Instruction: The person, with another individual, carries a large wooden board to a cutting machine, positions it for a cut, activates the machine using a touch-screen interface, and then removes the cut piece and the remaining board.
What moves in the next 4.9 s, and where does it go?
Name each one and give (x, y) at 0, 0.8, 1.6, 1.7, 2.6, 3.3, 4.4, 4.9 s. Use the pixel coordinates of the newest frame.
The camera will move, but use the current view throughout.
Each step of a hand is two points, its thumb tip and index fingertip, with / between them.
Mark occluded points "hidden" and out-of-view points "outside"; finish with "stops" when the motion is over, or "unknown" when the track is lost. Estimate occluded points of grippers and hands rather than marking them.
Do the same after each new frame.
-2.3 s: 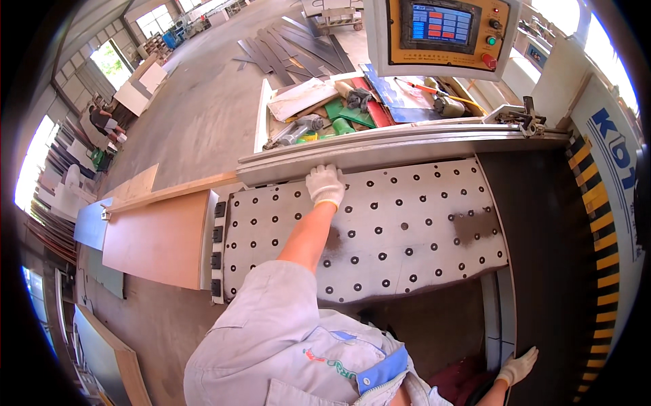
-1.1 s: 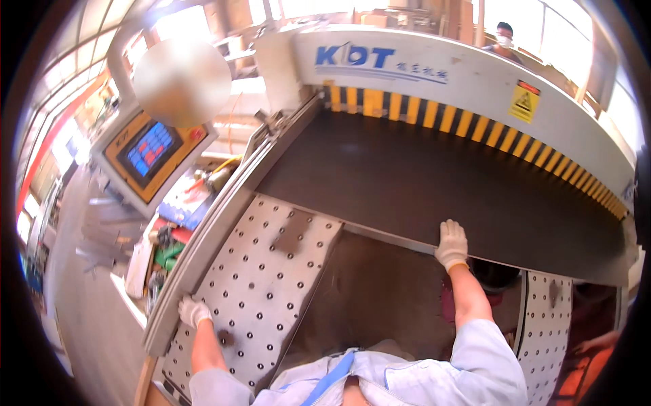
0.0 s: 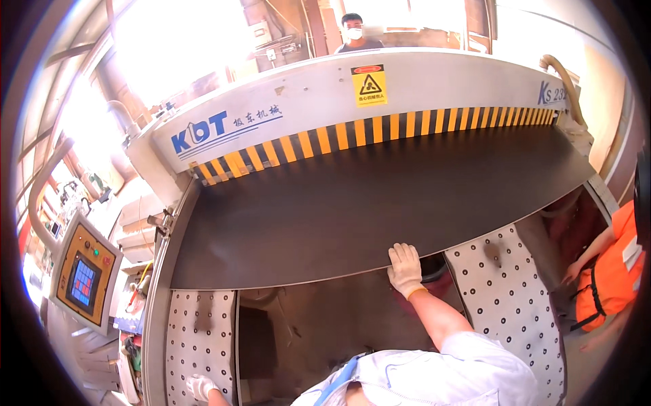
large black wooden board: (371, 203) (366, 204) (326, 223) (326, 225) (323, 223) (322, 219) (328, 210) (326, 212)
left hand: (192, 370)/(190, 374) (198, 371)/(196, 376) (202, 370)/(200, 373) (202, 370)/(199, 373) (201, 371)/(199, 374) (201, 372)/(199, 375) (249, 309)/(234, 296) (284, 294)/(270, 267)

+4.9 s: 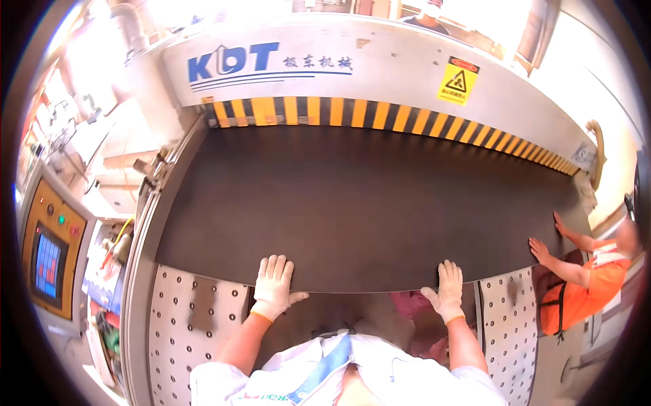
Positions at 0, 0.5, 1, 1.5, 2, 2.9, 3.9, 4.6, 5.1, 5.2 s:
large black wooden board: (371, 208) (372, 189) (358, 156) (351, 130) (350, 118) (350, 117) (322, 112) (353, 109) (396, 118) (345, 120)
left hand: (302, 296)/(291, 263) (305, 278)/(293, 244) (311, 227)/(300, 199) (317, 179)/(304, 157) (319, 152)/(306, 134) unknown
right hand: (423, 292)/(443, 266) (419, 283)/(442, 256) (420, 244)/(438, 220) (414, 192)/(428, 172) (405, 162)/(420, 146) (398, 143)/(415, 134) (385, 141)/(401, 142) (369, 139)/(383, 138) (378, 147)/(398, 140) (378, 146)/(398, 140)

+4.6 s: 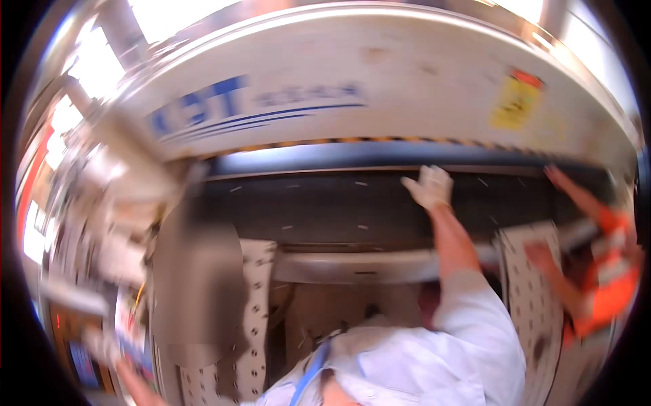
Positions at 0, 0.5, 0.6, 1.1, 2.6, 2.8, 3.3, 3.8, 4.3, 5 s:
large black wooden board: (392, 155) (447, 162) (425, 169) stops
left hand: (111, 319)/(94, 320) (133, 278)/(109, 271) (155, 275)/(129, 264) (242, 270)/(228, 259) (241, 274)/(227, 268) (242, 272)/(228, 266) (242, 272)/(227, 266) (242, 274)/(227, 267) (232, 277)/(220, 271) (244, 229)/(232, 226)
right hand: (413, 180)/(431, 177) (424, 187)/(449, 176) (424, 187)/(449, 176) (426, 186)/(450, 176) (427, 187)/(449, 174) (430, 186)/(452, 174) (429, 184)/(451, 172) (429, 185)/(450, 173) (419, 187)/(439, 184) (420, 203)/(444, 190)

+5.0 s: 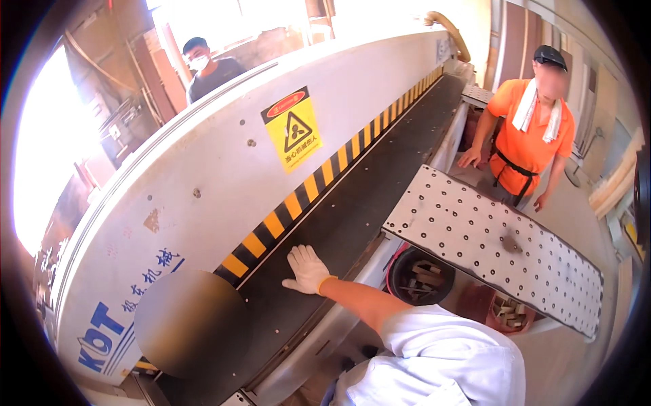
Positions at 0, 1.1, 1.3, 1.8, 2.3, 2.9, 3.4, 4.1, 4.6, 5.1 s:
left hand: outside (196, 346)/(183, 342) stops
right hand: (285, 283)/(291, 255) (302, 311)/(306, 286) (302, 311)/(306, 285) (302, 312)/(306, 286) (302, 312)/(306, 286) (303, 311)/(306, 286) (303, 311)/(306, 286) (302, 312)/(306, 287) (305, 308)/(307, 286) (307, 307)/(307, 283)

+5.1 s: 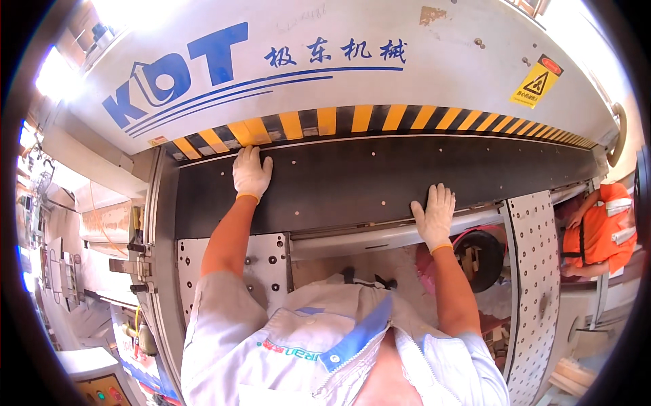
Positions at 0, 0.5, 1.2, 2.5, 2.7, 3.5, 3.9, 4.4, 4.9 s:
large black wooden board: (361, 135) (361, 135) (361, 135) (361, 135) (361, 135) (361, 135) (361, 135) (361, 135) outside
long narrow black board strip: hidden hidden (392, 136) outside outside outside outside hidden hidden
left hand: (268, 159)/(256, 148) (266, 160)/(255, 148) (300, 134)/(290, 122) outside outside outside outside outside outside
right hand: (415, 205)/(435, 186) (415, 205)/(434, 186) (415, 214)/(435, 191) (476, 331)/(463, 324) outside (524, 336)/(513, 325) outside outside outside

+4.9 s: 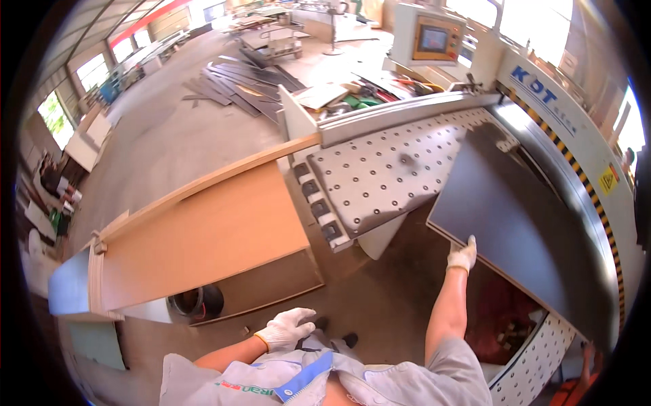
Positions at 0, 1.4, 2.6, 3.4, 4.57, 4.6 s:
large black wooden board: (529, 228) (220, 328) (135, 329) (150, 305) (130, 293) (130, 293)
left hand: (315, 327)/(313, 313) (191, 356)/(199, 354) (119, 345)/(125, 351) (96, 245)/(101, 252) (110, 294)/(105, 267) (110, 294)/(105, 267)
right hand: (474, 235)/(469, 232) (204, 389)/(206, 379) (142, 397)/(147, 394) (136, 389)/(143, 389) (145, 382)/(155, 383) (145, 382)/(155, 383)

